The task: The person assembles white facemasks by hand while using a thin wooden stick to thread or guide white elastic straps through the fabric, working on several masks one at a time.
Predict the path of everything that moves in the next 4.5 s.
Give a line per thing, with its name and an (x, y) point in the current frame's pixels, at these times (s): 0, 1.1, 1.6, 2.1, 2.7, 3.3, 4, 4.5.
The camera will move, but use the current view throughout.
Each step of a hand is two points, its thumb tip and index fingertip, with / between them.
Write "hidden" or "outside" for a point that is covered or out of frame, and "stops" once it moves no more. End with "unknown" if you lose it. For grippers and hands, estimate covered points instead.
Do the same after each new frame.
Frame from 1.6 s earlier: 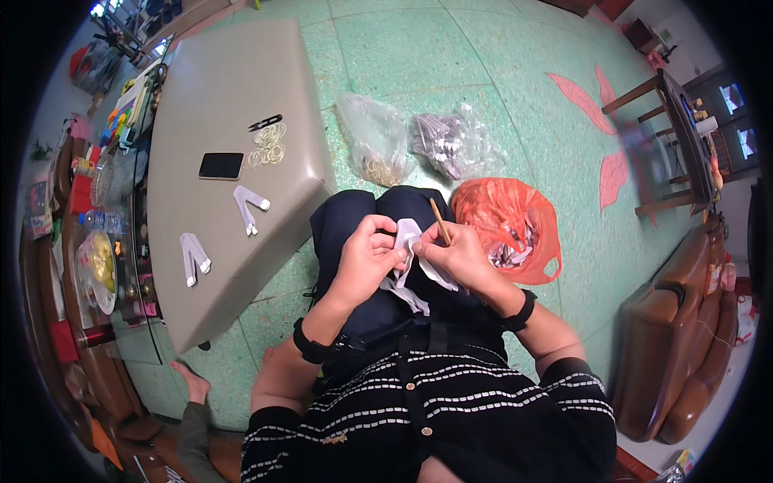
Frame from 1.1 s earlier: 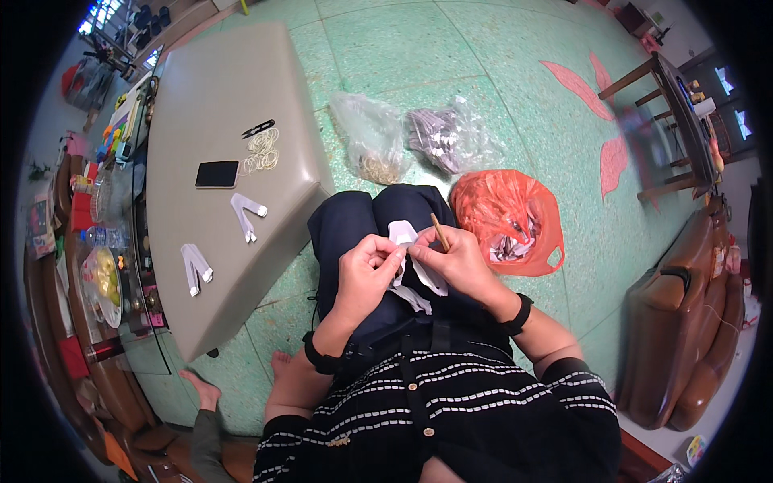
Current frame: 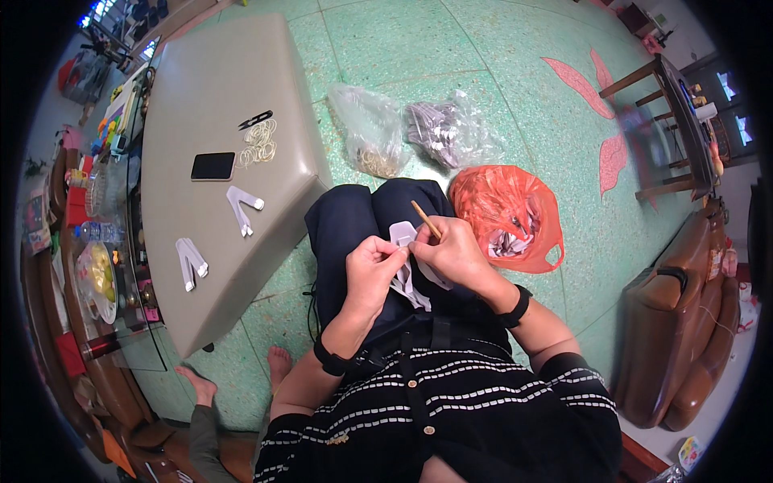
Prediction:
thin wooden stick: (441, 238) (439, 232) (443, 241) (445, 252) (447, 243) (445, 254) (452, 241) (453, 249)
white V-shaped fabric piece: (403, 242) (403, 242) (411, 246) (417, 258) (418, 232) (419, 240) (424, 233) (427, 239)
left hand: (405, 249)/(399, 253) (403, 245)/(412, 246) (402, 259)/(413, 260) (403, 281)/(414, 276) (406, 249)/(404, 242) (406, 254)/(399, 253) stops
right hand: (413, 246)/(424, 246) (408, 231)/(410, 237) (413, 250)/(414, 242) (413, 261)/(420, 257) (413, 234)/(431, 240) (416, 245)/(422, 241) (423, 235)/(421, 242) (421, 244)/(420, 249)

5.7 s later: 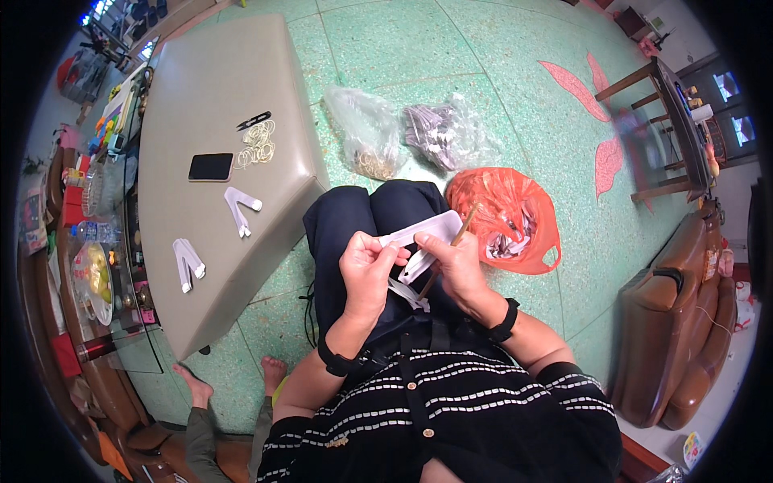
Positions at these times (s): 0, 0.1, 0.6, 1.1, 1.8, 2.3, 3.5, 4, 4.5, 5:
thin wooden stick: (451, 249) (451, 249) (441, 246) (438, 266) (435, 258) (440, 262) (442, 261) (441, 262) (432, 258) (430, 261)
white V-shaped fabric piece: (426, 233) (428, 234) (402, 244) (397, 256) (395, 255) (393, 261) (385, 261) (392, 266) (386, 266) (381, 267)
left hand: (395, 242)/(386, 247) (398, 241)/(393, 238) (401, 258)/(401, 254) (401, 254)/(403, 250) (397, 255)/(403, 254) (397, 266)/(403, 264) (394, 261)/(396, 263) (390, 259)/(400, 264) (393, 264)/(395, 271) (393, 266)/(398, 265)
right hand: (420, 236)/(421, 234) (421, 234)/(421, 233) (409, 240)/(416, 253) (417, 266)/(415, 277) (409, 264)/(406, 276) (412, 269)/(415, 276) (412, 270)/(413, 261) (409, 275)/(414, 279) (408, 271)/(418, 269) (407, 268)/(412, 263)

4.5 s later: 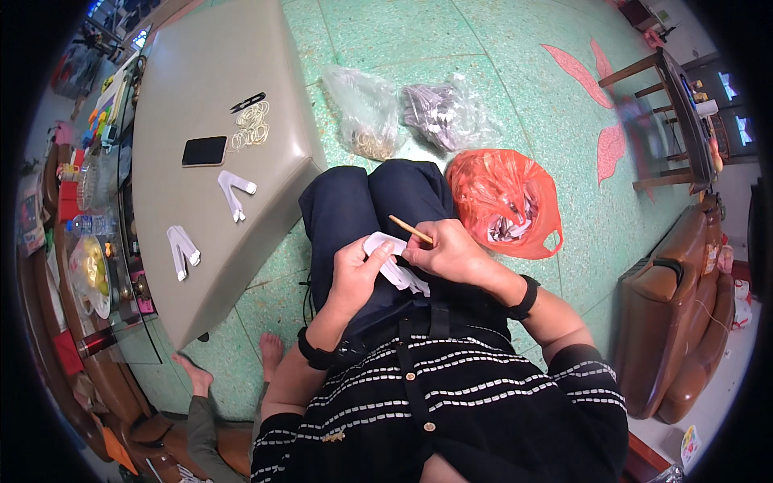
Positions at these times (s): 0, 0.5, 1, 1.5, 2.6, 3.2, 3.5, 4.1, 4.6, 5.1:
white V-shaped fabric piece: (384, 250) (379, 252) (377, 246) (366, 237) (359, 228) (363, 230) (370, 231) (387, 236) stops
left hand: (392, 247)/(394, 255) (391, 250)/(397, 249) (383, 241)/(385, 242) (381, 239)/(387, 238) (381, 235)/(384, 233) (374, 224)/(379, 227) (360, 213)/(382, 217) (392, 245)/(397, 240) (391, 239)/(394, 240) (378, 219)/(391, 230)

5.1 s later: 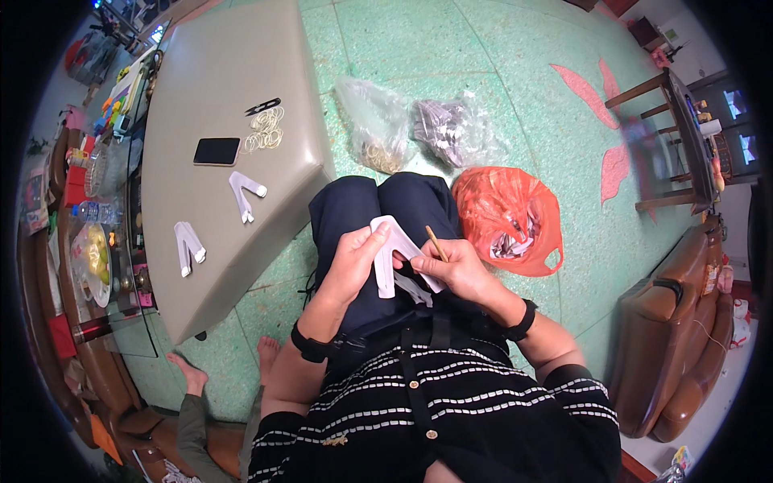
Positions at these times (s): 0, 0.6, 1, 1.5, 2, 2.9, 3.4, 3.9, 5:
thin wooden stick: (447, 261) (450, 242) (444, 260) (432, 246) (450, 285) (458, 263) stops
white V-shaped fabric piece: (391, 242) (414, 235) (380, 242) (299, 209) (242, 187) stops
white V-shaped fabric piece: (414, 290) (414, 290) (414, 290) (414, 290) (400, 278) (403, 251) (400, 236) stops
left hand: (386, 228)/(398, 240) (411, 273)/(412, 279) (361, 227)/(402, 223) (298, 217)/(299, 211) (223, 183)/(211, 181) (389, 253)/(395, 234) (378, 223)/(387, 221) (384, 224)/(392, 230) (381, 230)/(387, 228)
right hand: (414, 263)/(420, 272) (419, 238)/(430, 247) (415, 255)/(419, 269) (404, 243)/(402, 248) (414, 294)/(431, 288) (433, 254)/(442, 250) (422, 262)/(431, 254) (417, 248)/(429, 251) (418, 253)/(430, 256)

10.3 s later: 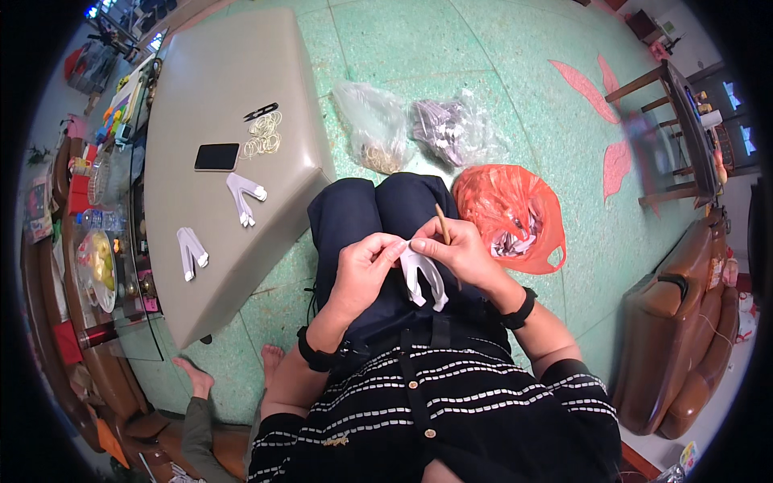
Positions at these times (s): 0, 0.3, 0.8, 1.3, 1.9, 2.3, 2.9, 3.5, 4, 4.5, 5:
thin wooden stick: (449, 245) (447, 251) (454, 251) (455, 253) (457, 256) (455, 255) (458, 253) (463, 249) (452, 263) (446, 270) (438, 256)
white V-shaped fabric piece: (417, 267) (417, 272) (413, 257) (413, 257) (415, 267) (418, 266) (420, 269) (422, 262) (412, 272) (412, 283) (407, 279)
left hand: (400, 245)/(405, 247) (402, 246)/(401, 249) (405, 257)/(406, 238) (398, 253)/(402, 243) (409, 254)/(411, 246) (410, 255)/(412, 249) (407, 255)/(408, 250) (404, 255)/(404, 240) (399, 255)/(394, 243) (390, 256)/(386, 254) (391, 261)/(395, 255)
right hand: (414, 245)/(417, 244) (417, 246)/(421, 248) (424, 238)/(428, 242) (428, 238)/(428, 242) (431, 240)/(427, 242) (433, 240)/(432, 246) (431, 238)/(428, 244) (432, 244)/(430, 246) (424, 267)/(421, 257) (414, 268)/(407, 257) (410, 263)/(416, 263)

